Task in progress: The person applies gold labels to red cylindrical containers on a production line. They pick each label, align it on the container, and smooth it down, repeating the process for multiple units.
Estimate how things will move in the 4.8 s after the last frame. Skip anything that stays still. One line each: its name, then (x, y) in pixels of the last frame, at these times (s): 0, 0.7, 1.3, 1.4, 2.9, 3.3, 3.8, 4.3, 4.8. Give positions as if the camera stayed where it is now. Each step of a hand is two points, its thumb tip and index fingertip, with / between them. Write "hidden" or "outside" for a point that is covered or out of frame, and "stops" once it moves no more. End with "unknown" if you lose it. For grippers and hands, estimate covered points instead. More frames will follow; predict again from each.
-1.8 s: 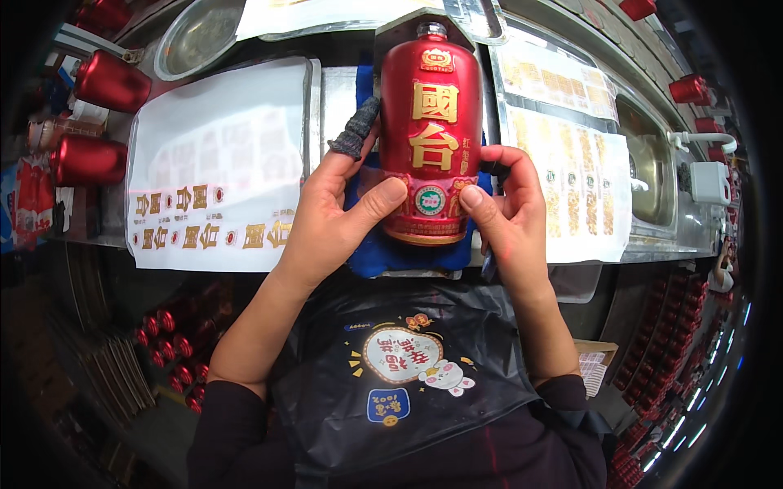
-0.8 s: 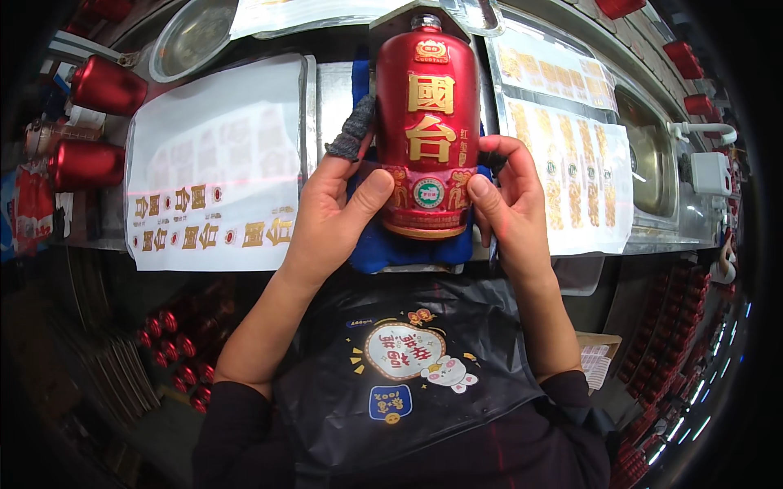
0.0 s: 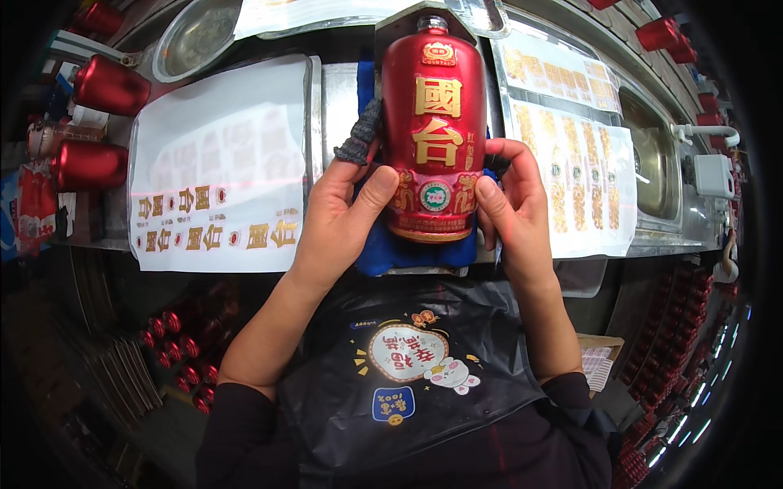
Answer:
red bottle with gold lettering: (433, 132) (435, 133) (435, 135) (434, 133) (449, 126) (448, 116) (442, 123) (433, 126) (432, 125)
wide gold label with green emblem: (434, 196) (435, 196) (435, 198) (435, 196) (455, 188) (454, 174) (429, 183) (442, 191) (448, 193)
blue squeegee: (498, 251) hidden hidden hidden (502, 256) (454, 224) (510, 210) (470, 287) (495, 267)
left hand: (395, 170)/(383, 116) (417, 215)/(389, 130) (406, 210)/(386, 137) (413, 218)/(387, 137) (429, 264)/(401, 247) (410, 256)/(387, 249) (451, 243)/(415, 223) (453, 236)/(390, 122) (426, 201)/(362, 108)
right hand: (479, 172)/(483, 142) (453, 217)/(480, 150) (463, 212)/(480, 151) (453, 218)/(480, 147) (490, 261)/(497, 251) (432, 224)/(442, 192) (499, 195)/(517, 184) (470, 265)/(481, 189) (491, 253)/(508, 190)

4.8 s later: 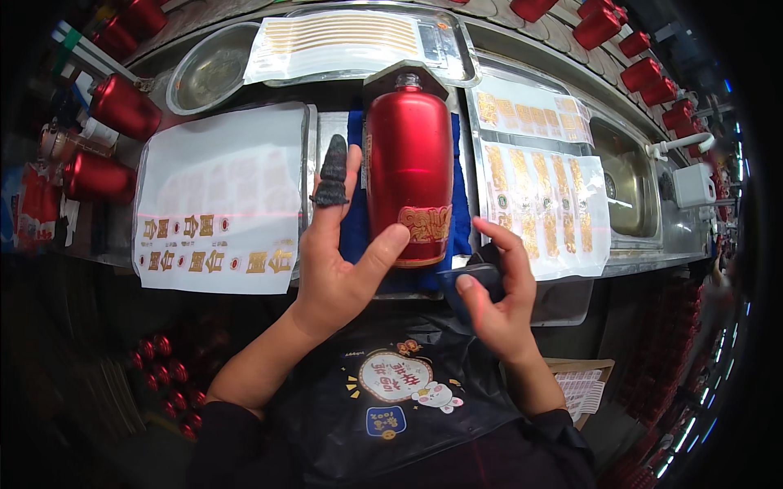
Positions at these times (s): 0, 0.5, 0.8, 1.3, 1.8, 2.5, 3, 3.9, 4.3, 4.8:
wide gold label with green emblem: (423, 225) (423, 221) (427, 224) (418, 224) (424, 224) (410, 228) (406, 230) (399, 232) (402, 225) (392, 230)
blue squeegee: (470, 291) (484, 260) (475, 244) (453, 236) (407, 282) (480, 212) (484, 222) (443, 292) (491, 232) (474, 238)
left hand: (404, 232)/(353, 154) (421, 224)/(385, 167) (424, 218)/(400, 181) (387, 208)/(381, 157) (387, 284)/(394, 214) (409, 272)/(385, 190) (419, 282)/(380, 171) (396, 228)/(362, 192) (419, 271)/(380, 184) (406, 267)/(359, 185)
right hand: (466, 279)/(478, 223) (480, 259)/(494, 221) (461, 249)/(484, 223) (442, 240)/(438, 218) (442, 299)/(422, 289) (464, 218)/(483, 202) (480, 215)/(490, 208) (414, 240)/(447, 216) (502, 204)/(497, 195) (463, 227)/(475, 212)

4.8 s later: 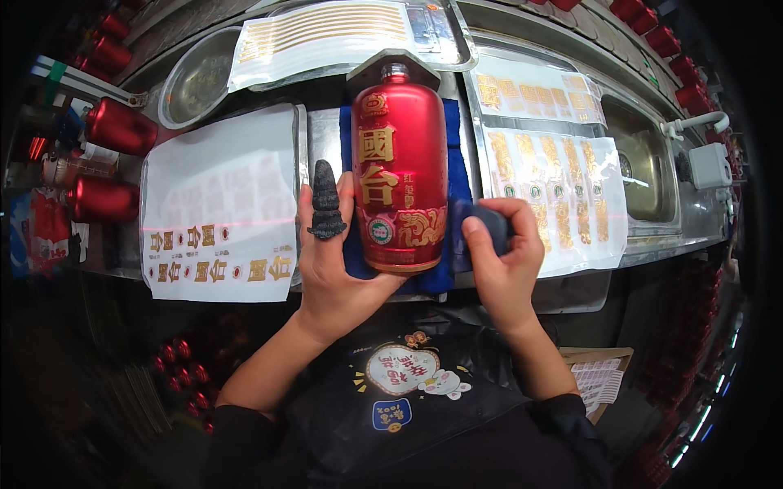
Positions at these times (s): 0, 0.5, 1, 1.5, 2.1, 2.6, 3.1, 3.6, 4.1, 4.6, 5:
red bottle with gold lettering: (399, 169) (405, 167) (406, 162) (412, 161) (410, 165) (409, 160) (397, 170) (427, 160) (239, 406) (310, 455) (308, 447)
wide gold label with green emblem: (391, 229) (396, 225) (409, 225) (416, 222) (419, 229) (426, 227) (419, 231) (441, 194) hidden hidden hidden
blue squeegee: (480, 232) (482, 219) (483, 220) (456, 248) (442, 288) (409, 274) (501, 172) hidden hidden hidden hidden
left hand: (410, 265)/(355, 183) (414, 261)/(374, 177) (398, 255)/(403, 211) (395, 259)/(398, 218) (409, 265)/(404, 193) (412, 250)/(407, 172) (393, 261)/(358, 169) (421, 40)/(400, 49) (232, 388)/(230, 391) (304, 459)/(310, 464) (306, 457)/(307, 459)
right hand: (468, 221)/(480, 204) (477, 212)/(486, 196) (471, 236)/(484, 215) (457, 272)/(444, 261) (448, 291)/(440, 287) (432, 298)/(403, 284) (498, 170)/(508, 133) (437, 221)/(454, 132) (372, 282)/(284, 258) (325, 249)/(257, 228) (366, 266)/(319, 235)

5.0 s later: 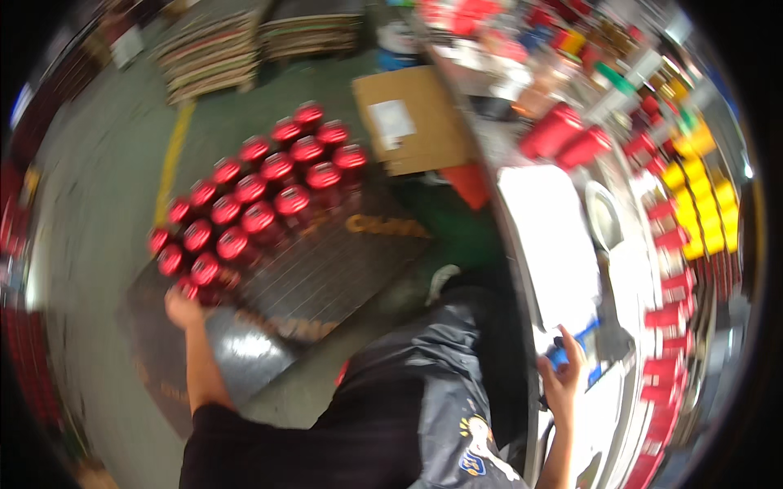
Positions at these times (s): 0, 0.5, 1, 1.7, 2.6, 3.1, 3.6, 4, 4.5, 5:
red bottle with gold lettering: (202, 293) hidden hidden hidden (177, 286) (177, 286) (177, 286) hidden hidden hidden
plain red bottle: (551, 132) (551, 132) (499, 114) (530, 124) (497, 163) (559, 194) (606, 332) (598, 380) (594, 381) (602, 367)
plain red bottle: hidden (683, 348) (656, 367) (657, 378) (540, 132) (547, 127) stops
left hand: (183, 288)/(178, 288) (531, 182)/(530, 148) (521, 96)/(501, 81) (546, 122)/(535, 93) (519, 185)/(494, 125) (584, 188)/(554, 146) (643, 302)/(607, 271) (612, 393)/(593, 347) (604, 378)/(594, 351) (614, 373)/(599, 347)
right hand: (542, 361)/(563, 330) (563, 393)/(586, 372) (660, 372)/(667, 393) (667, 377)/(675, 381) (539, 117)/(564, 121) (575, 249)/(592, 193) (544, 353)/(587, 318) (559, 413)/(601, 391) (539, 406)/(587, 399) (550, 393)/(595, 387)

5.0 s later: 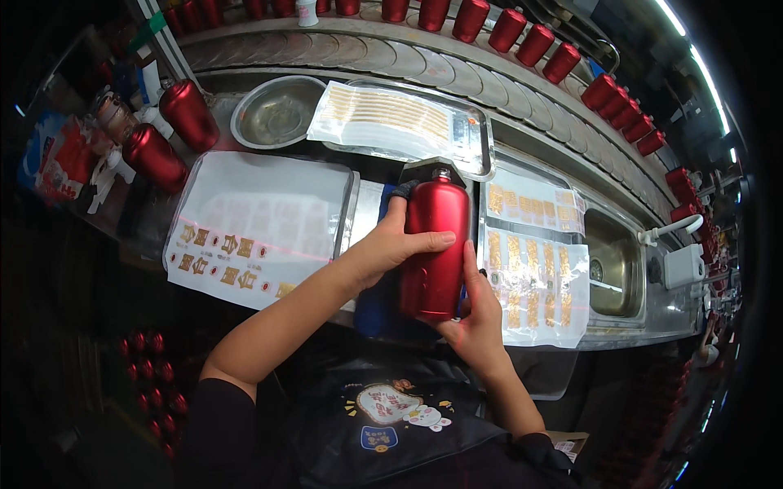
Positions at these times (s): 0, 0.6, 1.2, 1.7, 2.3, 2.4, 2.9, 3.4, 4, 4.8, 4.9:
thin gold label strip: hidden hidden hidden hidden (493, 269) (450, 307) (424, 307) (422, 310) (422, 309) (427, 307) (430, 306)
left hand: (455, 236)/(427, 202) (443, 244)/(408, 231) (338, 95)/(306, 78) (362, 67)/(356, 61) (477, 253)/(488, 207) (428, 293)/(432, 253) (395, 302)/(395, 266) (396, 298)/(377, 250) (394, 309)/(378, 263) (392, 334)/(382, 326) (395, 333)/(395, 321)
right hand: (425, 315)/(469, 245) (431, 317)/(455, 261) (471, 294)/(487, 255) (498, 249)/(510, 206) (513, 276)/(514, 285) (469, 316)/(475, 319) (446, 311)/(452, 317) (448, 316)/(454, 322) (449, 313)/(454, 322) (442, 309)/(450, 314) (444, 309)/(450, 314)

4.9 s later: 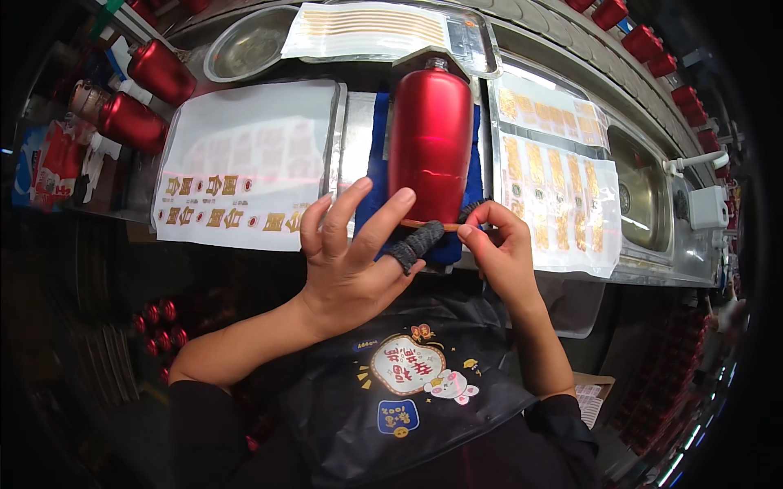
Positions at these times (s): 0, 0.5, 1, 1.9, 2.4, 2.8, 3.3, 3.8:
thin gold label strip: (443, 226) (429, 230) (440, 230) (430, 234) stops
left hand: (404, 261)/(401, 246) (408, 245)/(399, 193) (391, 251)/(416, 223) (394, 255)/(401, 230) (418, 237)/(410, 181) (384, 255)/(381, 223) (422, 237)/(449, 209) (383, 262)/(375, 224)
right hand: (460, 230)/(468, 235) (461, 235)/(465, 237) (464, 235)/(466, 239) (463, 239)/(467, 243) (458, 238)/(464, 243) (469, 244)/(472, 247) (457, 233)/(459, 235) (468, 240)/(470, 244)

